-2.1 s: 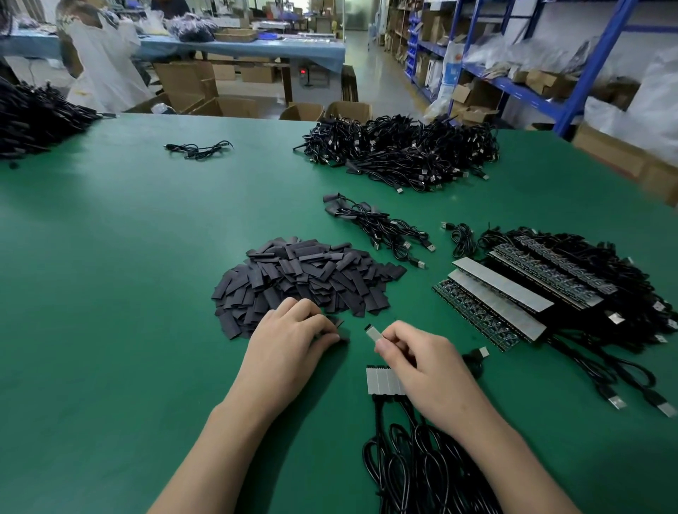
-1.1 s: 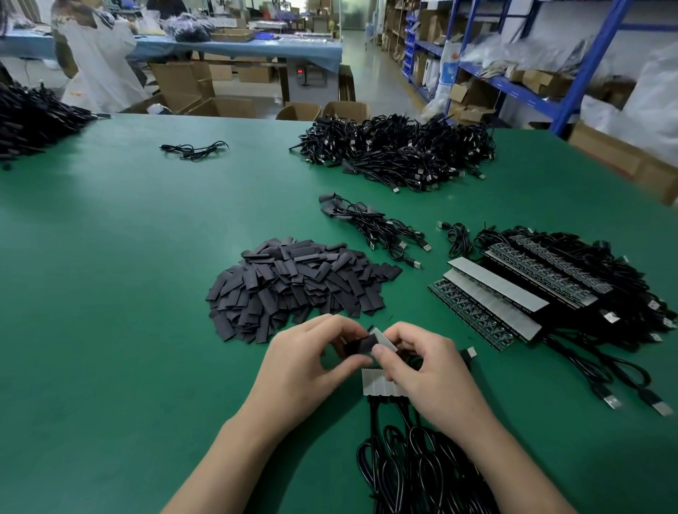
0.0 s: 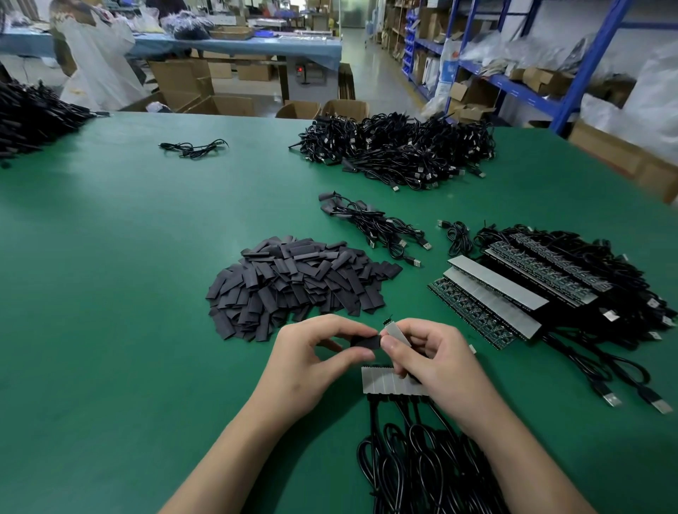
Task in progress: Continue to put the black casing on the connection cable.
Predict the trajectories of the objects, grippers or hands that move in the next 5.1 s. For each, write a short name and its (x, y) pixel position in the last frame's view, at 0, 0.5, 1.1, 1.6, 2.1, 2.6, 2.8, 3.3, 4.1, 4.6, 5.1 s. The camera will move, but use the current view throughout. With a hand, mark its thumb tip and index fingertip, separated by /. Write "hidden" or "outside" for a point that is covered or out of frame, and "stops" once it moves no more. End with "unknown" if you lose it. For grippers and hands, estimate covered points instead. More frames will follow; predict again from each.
black USB cable with small circuit board: (399, 336) (407, 338) (407, 338) (407, 338) (409, 341) (409, 341) (409, 338) (405, 337) (413, 342) stops
right hand: (380, 337)/(375, 349) (385, 346)/(384, 355) (384, 350)/(386, 360) (380, 346)/(386, 359) (381, 352)/(383, 363) (384, 351)/(383, 362) (385, 343)/(383, 356) (387, 338)/(381, 350) (382, 347)/(382, 353) (382, 354)/(393, 365) (385, 352)/(392, 363)

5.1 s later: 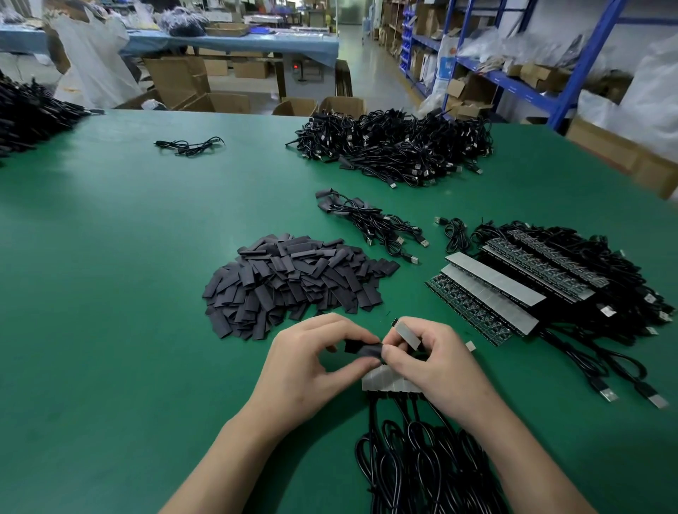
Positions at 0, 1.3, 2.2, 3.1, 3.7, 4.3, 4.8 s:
black USB cable with small circuit board: (411, 338) (409, 362) (378, 347) (376, 349) (377, 351) (378, 355) (413, 356)
flat black casing sleeve: (364, 350) (350, 334) (348, 340) (349, 345) (350, 348) (352, 352) (355, 353)
left hand: (376, 356)/(375, 342) (360, 340)/(360, 330) (364, 346)/(359, 338) (362, 352)/(357, 341) (365, 357)/(362, 346) (370, 361)/(366, 345) (369, 362)/(366, 347)
right hand: (383, 349)/(389, 361) (394, 329)/(373, 331) (382, 345)/(381, 350) (380, 347)/(381, 354) (381, 347)/(379, 353) (381, 351)/(379, 358) (374, 353)/(381, 342)

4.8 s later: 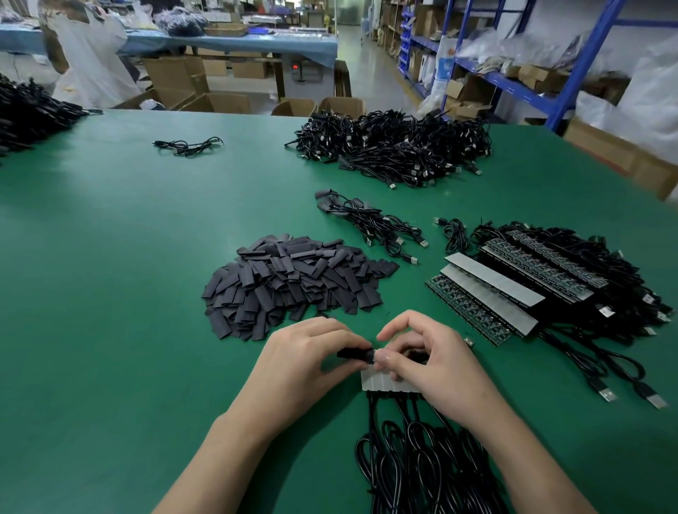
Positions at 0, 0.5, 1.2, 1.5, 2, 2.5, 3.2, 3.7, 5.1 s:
left hand: (369, 363)/(366, 347) (368, 359)/(366, 346) (364, 352)/(363, 347) (363, 357)/(365, 351) (364, 352)/(364, 335) (368, 354)/(368, 341) (370, 351)/(368, 332) (369, 352)/(369, 336) (369, 347)/(367, 328)
right hand: (374, 353)/(381, 343) (381, 351)/(385, 357) (377, 357)/(383, 356) (376, 364)/(382, 356) (377, 361)/(381, 341) (373, 358)/(378, 351) (378, 349)/(377, 360) (380, 347)/(378, 353) (380, 348)/(379, 351)

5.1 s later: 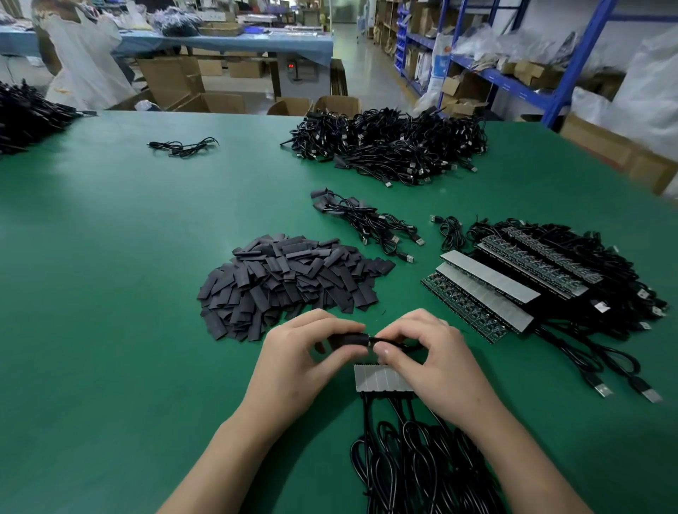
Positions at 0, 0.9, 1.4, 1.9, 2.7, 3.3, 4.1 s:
black USB cable with small circuit board: (405, 346) (409, 344) (400, 341) (427, 301) (364, 215) stops
flat black casing sleeve: (350, 340) (365, 320) (354, 321) (365, 306) (316, 209) stops
left hand: (364, 345)/(362, 327) (347, 326)/(351, 305) (334, 315)/(337, 311) (370, 351)/(350, 336) (380, 371)/(367, 346) (368, 327)/(350, 363) (365, 325)/(344, 367)
right hand: (376, 347)/(374, 350) (380, 336)/(380, 346) (373, 349)/(370, 326) (403, 297)/(392, 291) (377, 330)/(374, 342) (367, 347)/(363, 350) (362, 353)/(360, 362)

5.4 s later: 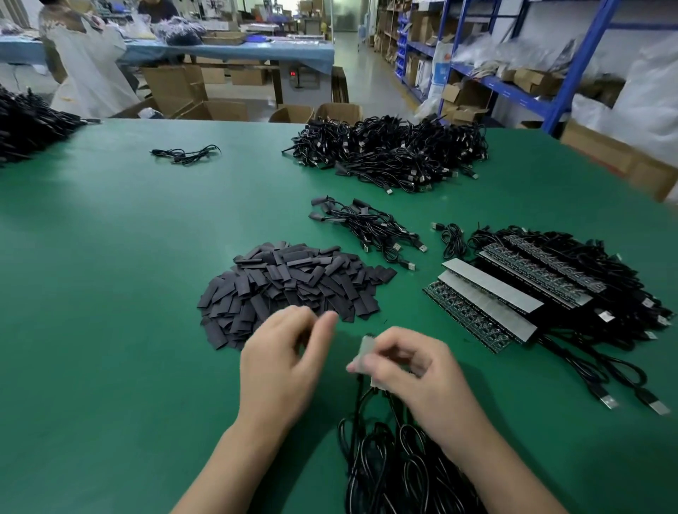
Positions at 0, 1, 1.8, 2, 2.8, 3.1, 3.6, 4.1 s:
black USB cable with small circuit board: (363, 357) (409, 335) (408, 344) (408, 344) (409, 344) (406, 348) stops
flat black casing sleeve: hidden (348, 335) (371, 353) (372, 357) (373, 357) (371, 362) (370, 369) (364, 360)
left hand: (327, 311)/(306, 349) (335, 329)/(342, 335) (379, 363)/(372, 343) (381, 366)/(377, 346) (376, 364)/(377, 347) (379, 370)/(376, 353) (386, 374)/(383, 360) (380, 365)/(373, 356)
right hand: (361, 359)/(361, 367) (381, 343)/(386, 343) (384, 343)/(377, 363) (379, 347)/(373, 362) (385, 355)/(378, 361) (384, 362)/(378, 366) (385, 371)/(390, 380) (387, 356)/(388, 371)

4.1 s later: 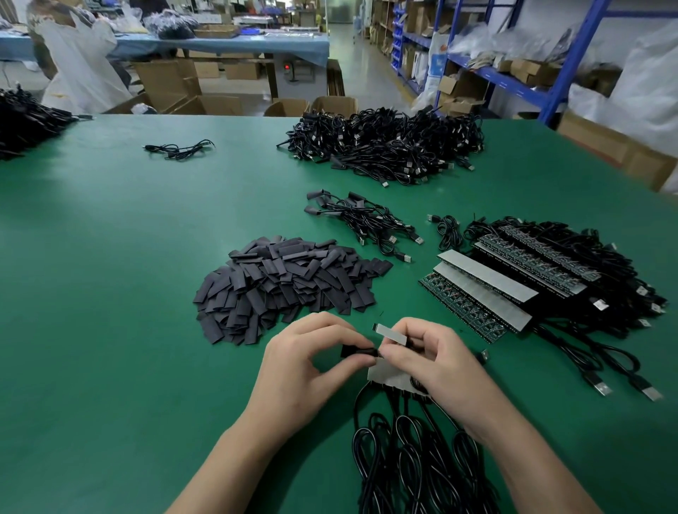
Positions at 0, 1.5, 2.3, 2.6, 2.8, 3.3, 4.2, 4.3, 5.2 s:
black USB cable with small circuit board: (399, 338) (414, 356) (415, 363) (417, 359) (420, 356) (413, 360) (415, 358) (416, 359) (413, 348)
flat black casing sleeve: (360, 351) (351, 353) (355, 357) (353, 353) (350, 352) (356, 360) (367, 335) (368, 335) (362, 334)
left hand: (375, 355)/(369, 347) (366, 362)/(361, 347) (372, 365)/(366, 349) (368, 361)/(363, 347) (365, 358)/(361, 345) (373, 368)/(367, 355) (351, 338)/(350, 322) (351, 336)/(351, 322) (345, 325)/(349, 325)
right hand: (382, 347)/(384, 362) (383, 351)/(394, 381) (378, 356)/(386, 382) (379, 352)/(375, 363) (386, 351)/(390, 367) (378, 359)/(378, 369) (388, 338)/(379, 347) (390, 341)/(377, 339) (380, 352)/(376, 337)

